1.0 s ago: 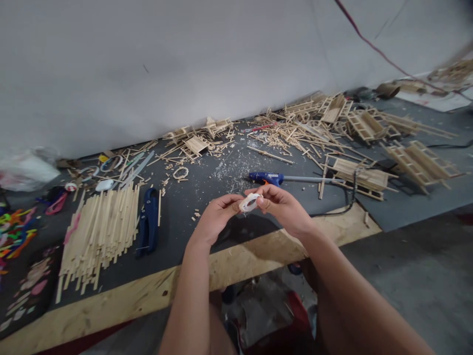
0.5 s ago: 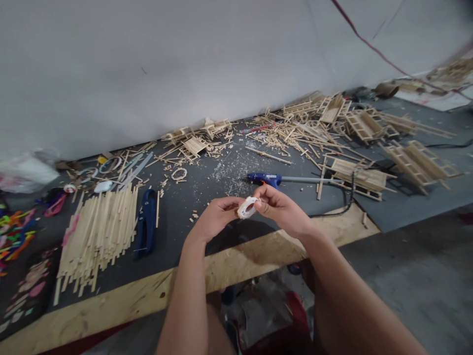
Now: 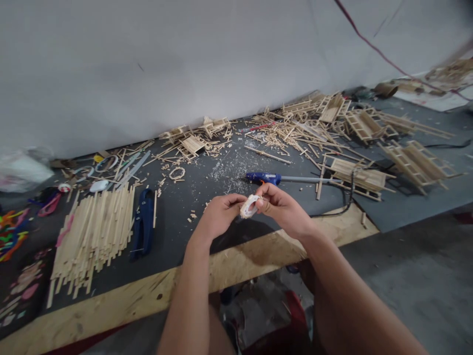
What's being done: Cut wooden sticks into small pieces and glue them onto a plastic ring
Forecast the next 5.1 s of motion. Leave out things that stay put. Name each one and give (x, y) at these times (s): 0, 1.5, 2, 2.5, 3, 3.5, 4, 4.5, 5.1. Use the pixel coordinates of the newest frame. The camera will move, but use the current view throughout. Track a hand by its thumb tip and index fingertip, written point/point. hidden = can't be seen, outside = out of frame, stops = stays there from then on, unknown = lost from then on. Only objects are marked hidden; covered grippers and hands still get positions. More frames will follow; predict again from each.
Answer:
white plastic ring with wooden pieces on its rim: (250, 206) (259, 207) (259, 217) (315, 221) (377, 208) (300, 203) (275, 199) (247, 208) (245, 217)
left hand: (248, 203)/(251, 206) (245, 204)/(248, 213) (237, 200)/(238, 210) (221, 191)/(223, 199) (203, 185)/(209, 190) (229, 200)/(235, 189) (252, 214)/(259, 217) (237, 217)/(236, 203) (239, 215)/(240, 205)
right hand: (258, 201)/(258, 202) (264, 201)/(266, 198) (262, 208)/(263, 205) (305, 214)/(302, 202) (370, 209)/(364, 186) (294, 206)/(294, 192) (276, 194)/(274, 192) (255, 207)/(258, 208) (247, 218)/(250, 214)

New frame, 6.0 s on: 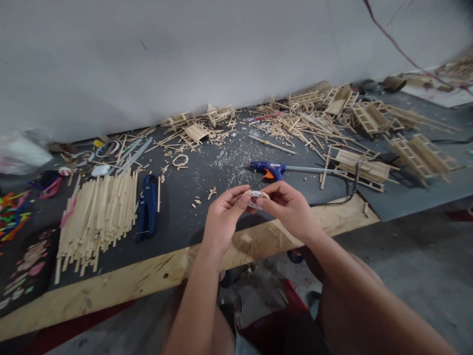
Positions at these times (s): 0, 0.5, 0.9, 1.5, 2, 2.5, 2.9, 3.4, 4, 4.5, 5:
white plastic ring with wooden pieces on its rim: (256, 199) (251, 208) (247, 209) (232, 204) (234, 204) (234, 204) (234, 204) (234, 203) (213, 192) (193, 181) (184, 189)
blue hot glue gun: (271, 170) (271, 170) (271, 165) (284, 185) (281, 191) (281, 192) (281, 192) (281, 191) (275, 174) (271, 175) (271, 175)
left hand: (249, 196)/(250, 189) (244, 200)/(246, 198) (241, 202)/(244, 200) (223, 195)/(227, 193) (224, 195)/(228, 192) (224, 195)/(228, 192) (224, 195)/(228, 192) (225, 194)/(229, 192) (203, 187)/(206, 183) (183, 178)/(185, 175) (173, 185)/(176, 180)
right hand: (259, 201)/(260, 197) (283, 181)/(287, 183) (269, 187)/(275, 175) (268, 199)/(270, 200) (266, 208)/(273, 209) (267, 208)/(272, 208) (268, 208)/(272, 209) (268, 208)/(274, 209) (273, 176)/(272, 184) (266, 179)/(264, 180) (216, 202)/(208, 198)

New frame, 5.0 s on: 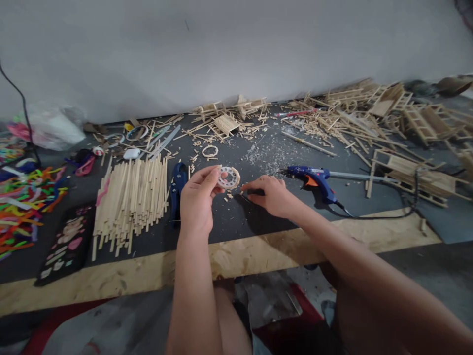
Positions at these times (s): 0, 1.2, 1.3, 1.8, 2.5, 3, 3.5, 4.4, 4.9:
white plastic ring with wooden pieces on its rim: (228, 177) (279, 204) (289, 205) (304, 209) stops
small cut wooden stick piece: (242, 192) (298, 188) (306, 189) (306, 195) stops
left hand: (220, 172)/(220, 168) (271, 193)/(272, 190) (281, 195)/(282, 191) (297, 197)/(298, 194) (298, 198)/(299, 197) stops
right hand: (251, 196)/(241, 190) (304, 188)/(301, 187) (311, 191)/(309, 188) (312, 197)/(310, 193) (309, 201)/(306, 196) (311, 196)/(309, 195) (311, 193)/(310, 191) (308, 194)/(305, 193) (307, 194)/(307, 202)

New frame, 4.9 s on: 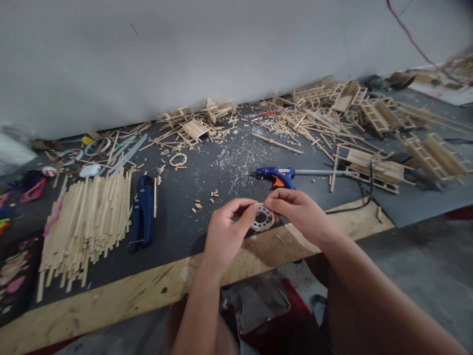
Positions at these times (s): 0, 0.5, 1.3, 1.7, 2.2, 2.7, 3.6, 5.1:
white plastic ring with wooden pieces on its rim: (262, 218) (262, 216) (261, 209) (262, 207) (261, 200) (262, 200) (242, 202) (245, 207)
blue hot glue gun: (279, 176) (279, 176) (279, 176) (279, 176) (279, 176) (279, 176) (281, 178) (298, 193)
small cut wooden stick piece: (261, 204) (262, 203) (261, 199) (262, 198) (261, 194) (260, 193) hidden hidden
left hand: (257, 207)/(260, 207) (258, 206)/(260, 205) (256, 203)/(258, 198) (257, 202)/(259, 197) (255, 199)/(256, 192) (256, 198)/(256, 193) (232, 198)/(235, 195) (235, 200)/(237, 196)
right hand: (265, 202)/(267, 210) (266, 202)/(269, 209) (267, 199)/(267, 202) (267, 199)/(268, 202) (265, 199)/(263, 194) (267, 197)/(264, 192) (295, 183)/(297, 181) (282, 210)/(290, 216)

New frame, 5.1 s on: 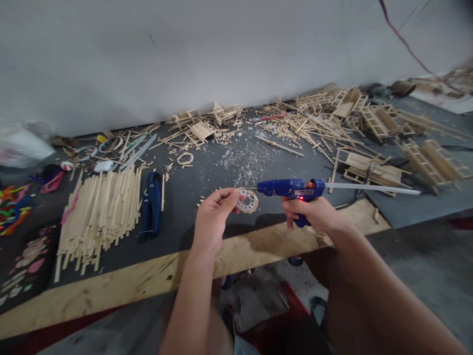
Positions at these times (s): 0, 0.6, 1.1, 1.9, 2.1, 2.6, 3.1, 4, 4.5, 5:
white plastic ring with wooden pieces on its rim: (247, 201) (248, 201) (246, 201) (208, 177) (203, 172) (205, 172) (209, 180) (265, 203) stops
blue hot glue gun: (296, 190) (297, 190) (299, 188) (281, 174) stops
small cut wooden stick piece: hidden hidden hidden hidden hidden (214, 200) (224, 208) (274, 187) (266, 192) (263, 192)
left hand: (238, 194)/(239, 192) (237, 195)/(240, 192) (236, 194)/(239, 191) (201, 174)/(202, 174) (197, 170)/(197, 170) (198, 170)/(200, 169) (203, 176)/(205, 174) (258, 194)/(259, 192) stops
right hand: (281, 206)/(288, 211) (282, 206)/(294, 214) (284, 201)/(293, 208) (278, 175)/(272, 177) (220, 220)/(213, 216) (217, 203)/(214, 199) (227, 209)/(224, 209) (278, 184)/(279, 191) (272, 186)/(275, 196) (271, 188)/(272, 195)

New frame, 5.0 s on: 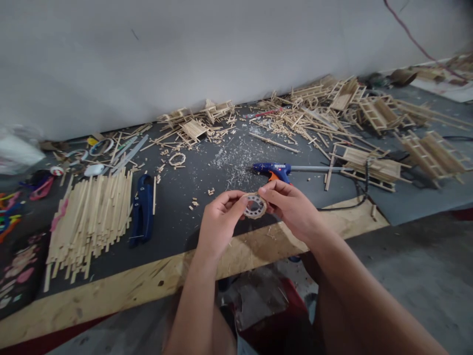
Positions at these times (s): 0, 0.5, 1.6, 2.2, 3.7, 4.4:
right hand: (261, 189)/(264, 196) (255, 198)/(255, 194) (261, 195)/(261, 198) (262, 199)/(261, 201) (262, 202)/(262, 206) (262, 199)/(260, 199)

